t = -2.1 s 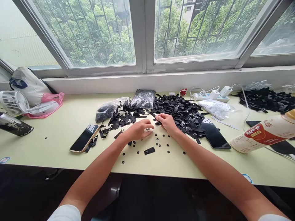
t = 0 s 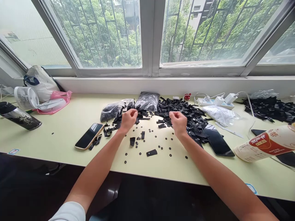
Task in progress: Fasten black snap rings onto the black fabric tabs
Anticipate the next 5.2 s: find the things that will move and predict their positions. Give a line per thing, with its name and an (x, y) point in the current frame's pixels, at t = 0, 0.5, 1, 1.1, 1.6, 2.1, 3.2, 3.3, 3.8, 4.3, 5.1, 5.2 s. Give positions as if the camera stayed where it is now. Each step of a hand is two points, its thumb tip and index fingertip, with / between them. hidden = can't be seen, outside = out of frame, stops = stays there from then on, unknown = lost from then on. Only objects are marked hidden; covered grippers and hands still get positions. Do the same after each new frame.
black fabric tab: (161, 122) (161, 122) (163, 124) (162, 124) (153, 124) (159, 120) (153, 122) (153, 124) (151, 125) (153, 121) (155, 124) (155, 124)
left hand: (138, 113)/(139, 113) (134, 118)/(134, 118) (140, 122)/(139, 122) (140, 119)/(139, 122) (153, 119)/(151, 128) (154, 131)/(156, 131) (152, 124)/(153, 122) (152, 125)/(153, 123) (151, 126)/(148, 129) (154, 121)/(154, 122) (145, 127)/(146, 127) (144, 129)/(145, 130)
right hand: (170, 113)/(170, 115) (163, 118)/(162, 119) (160, 125)/(159, 125) (160, 124)/(159, 125) (150, 130)/(150, 130) (160, 118)/(157, 122) (156, 123)/(152, 122) (156, 124)/(151, 124) (153, 125)/(152, 126) (155, 123)/(153, 124) stops

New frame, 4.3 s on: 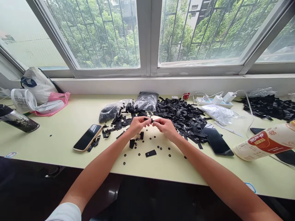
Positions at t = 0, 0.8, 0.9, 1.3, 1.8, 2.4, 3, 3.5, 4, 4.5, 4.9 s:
left hand: (152, 122)/(152, 122) (144, 128)/(144, 127) (143, 129)/(144, 131) (151, 121)/(151, 121) (153, 122)/(153, 122) (153, 120)/(152, 124) stops

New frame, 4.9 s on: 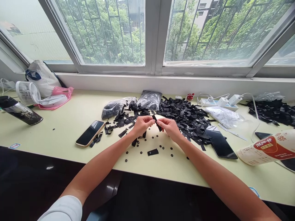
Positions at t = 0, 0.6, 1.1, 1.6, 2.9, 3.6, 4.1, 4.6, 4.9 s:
left hand: (156, 121)/(155, 124) (136, 117)/(138, 117) (144, 124)/(146, 126) (149, 126)/(150, 126) (157, 123)/(157, 123) (140, 116)/(143, 114) (149, 115)/(148, 112) (142, 112)/(142, 111) (147, 124)/(148, 125)
right hand: (158, 121)/(156, 123) (159, 119)/(159, 122) (159, 120)/(159, 123) (159, 120)/(159, 124) (157, 124)/(156, 125) (182, 111)/(184, 111) (159, 119)/(157, 117) (159, 119)/(158, 121) (159, 120)/(158, 121)

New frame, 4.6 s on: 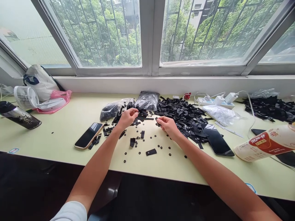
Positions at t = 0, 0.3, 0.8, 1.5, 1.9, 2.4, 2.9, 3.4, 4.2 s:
black fabric tab: (149, 119) (149, 119) (150, 120) (146, 124) stops
left hand: (140, 113)/(140, 112) (145, 125)/(147, 126) (150, 122)/(152, 114) (147, 117)/(147, 118) (148, 114)/(148, 115) (158, 120)/(156, 118) (158, 119)/(156, 120) (157, 119)/(156, 119) (142, 112)/(143, 111)

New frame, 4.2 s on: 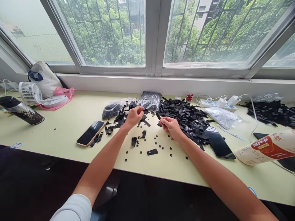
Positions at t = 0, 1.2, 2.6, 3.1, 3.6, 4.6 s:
left hand: (144, 113)/(145, 111) (147, 125)/(147, 127) (148, 121)/(149, 122) (159, 122)/(158, 122) (158, 124)/(158, 117) (143, 120)/(145, 120)

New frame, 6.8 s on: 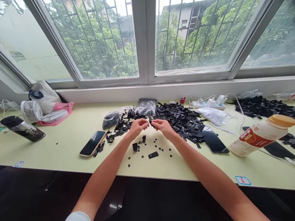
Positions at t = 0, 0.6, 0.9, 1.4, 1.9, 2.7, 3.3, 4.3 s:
left hand: (150, 124)/(149, 124) (150, 124)/(151, 122) (150, 125)/(151, 122) (150, 125)/(150, 120) (150, 125)/(149, 118) (141, 128)/(142, 129) (146, 127)/(149, 129) (144, 129)/(145, 129)
right hand: (152, 123)/(151, 123) (151, 124)/(151, 122) (150, 124)/(151, 122) (151, 124)/(150, 124) (151, 124)/(150, 124) (157, 120)/(158, 121) (155, 122)/(156, 122) (155, 123)/(155, 123)

